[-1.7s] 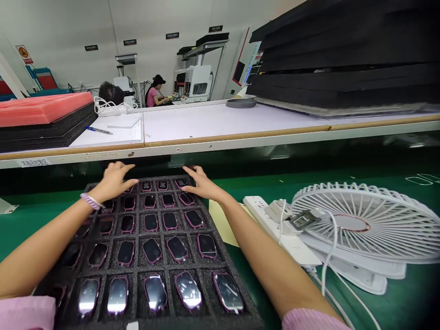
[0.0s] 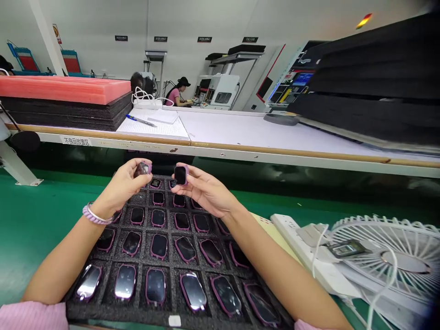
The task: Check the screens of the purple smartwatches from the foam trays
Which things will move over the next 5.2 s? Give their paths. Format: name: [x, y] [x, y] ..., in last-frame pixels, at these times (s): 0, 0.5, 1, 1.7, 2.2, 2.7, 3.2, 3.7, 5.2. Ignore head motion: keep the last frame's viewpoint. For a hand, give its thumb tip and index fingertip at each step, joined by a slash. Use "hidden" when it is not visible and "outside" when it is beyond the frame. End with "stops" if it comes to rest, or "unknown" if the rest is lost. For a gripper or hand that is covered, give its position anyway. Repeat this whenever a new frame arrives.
purple smartwatch: [144, 170] [158, 189] [156, 189] [158, 189] [159, 190] [159, 190] [159, 191] [159, 191] [165, 192]
purple smartwatch: [180, 174] [174, 192] [176, 193] [176, 195] [177, 195] [177, 195] [177, 196] [176, 197] [181, 195]
left hand: [154, 178]/[151, 165] [162, 195]/[163, 181] [162, 195]/[162, 181] [164, 197]/[164, 183] [164, 197]/[165, 182] [164, 198]/[165, 183] [164, 198]/[165, 184] [165, 199]/[165, 184] [167, 195]/[163, 183]
right hand: [183, 178]/[176, 167] [180, 197]/[168, 182] [181, 196]/[169, 183] [183, 200]/[170, 185] [185, 200]/[171, 185] [184, 200]/[171, 185] [184, 201]/[171, 186] [183, 202]/[170, 187] [179, 201]/[175, 186]

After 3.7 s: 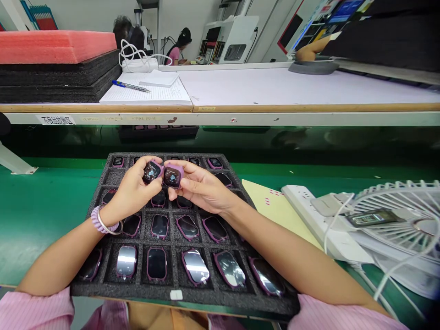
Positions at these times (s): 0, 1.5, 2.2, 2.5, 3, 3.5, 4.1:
purple smartwatch: [152, 171] [158, 171] [160, 174] stops
purple smartwatch: [172, 176] [179, 172] stops
right hand: [180, 181]/[165, 165] [177, 180]/[172, 163] [176, 182]/[172, 165] [176, 183]/[172, 164] [177, 172]/[173, 167] [174, 178]/[173, 168] [175, 177]/[171, 166]

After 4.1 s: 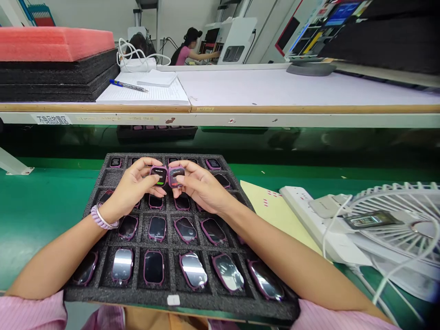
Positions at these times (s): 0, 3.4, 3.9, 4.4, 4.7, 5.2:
purple smartwatch: [159, 176] hidden hidden hidden hidden [153, 162]
purple smartwatch: [177, 176] hidden hidden hidden hidden [181, 163]

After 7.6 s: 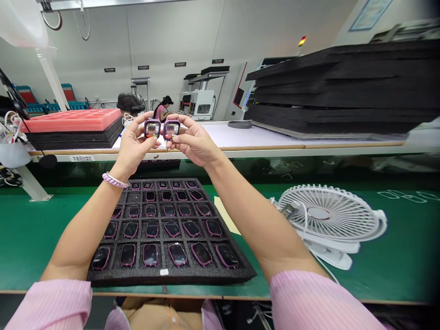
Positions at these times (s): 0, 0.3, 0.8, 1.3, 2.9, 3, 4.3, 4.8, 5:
purple smartwatch: [152, 129] [151, 130] [150, 143] [151, 147] [79, 158] [111, 181] [120, 200] stops
purple smartwatch: [172, 130] [172, 131] [168, 143] [168, 147] [154, 169] [142, 185] [136, 194] [135, 199] hidden
left hand: [160, 139]/[154, 114] [159, 140]/[153, 117] [162, 150]/[152, 131] [159, 152]/[153, 136] [79, 156]/[76, 148] [109, 175]/[110, 172] [125, 205]/[124, 192] [132, 196]/[134, 191] [151, 196]/[146, 198]
right hand: [170, 140]/[167, 120] [170, 141]/[167, 120] [171, 155]/[164, 133] [167, 153]/[163, 138] [150, 162]/[149, 164] [133, 178]/[141, 179] [135, 201]/[133, 190] [152, 187]/[151, 183] [168, 195]/[175, 196]

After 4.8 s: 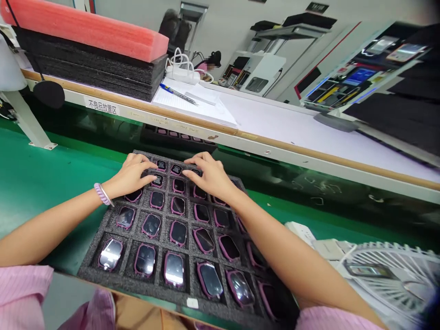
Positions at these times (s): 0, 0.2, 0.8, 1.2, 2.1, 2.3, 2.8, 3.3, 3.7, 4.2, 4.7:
purple smartwatch: [179, 185] [179, 185] [189, 178] [190, 172] stops
purple smartwatch: [199, 192] [199, 192] [199, 186] [211, 181] [226, 181] [226, 181] [228, 183] [229, 184] [229, 184] [228, 185] [226, 186]
left hand: [155, 177]/[157, 169] [179, 183]/[170, 182] [189, 181]/[186, 177] [196, 180]/[194, 166] [194, 178]/[197, 160] [193, 178]/[196, 160] [193, 179]/[197, 161] stops
right hand: [183, 172]/[181, 164] [199, 186]/[206, 190] [193, 190]/[191, 181] [199, 179]/[198, 178] [223, 186]/[209, 166] [224, 187]/[208, 167] [224, 189]/[210, 169] [225, 190]/[210, 171] [226, 190]/[210, 171] [225, 191]/[210, 171] [223, 191]/[207, 172]

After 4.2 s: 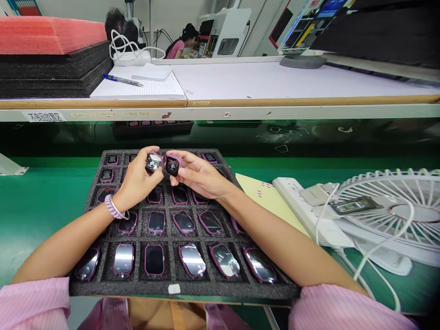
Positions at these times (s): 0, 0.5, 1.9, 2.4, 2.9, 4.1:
purple smartwatch: [153, 162] [154, 162] [161, 165] stops
left hand: [158, 169]/[159, 149] [158, 169]/[159, 150] [162, 168]/[160, 156] [163, 171]/[161, 159] [168, 170]/[162, 159] [163, 168]/[164, 158]

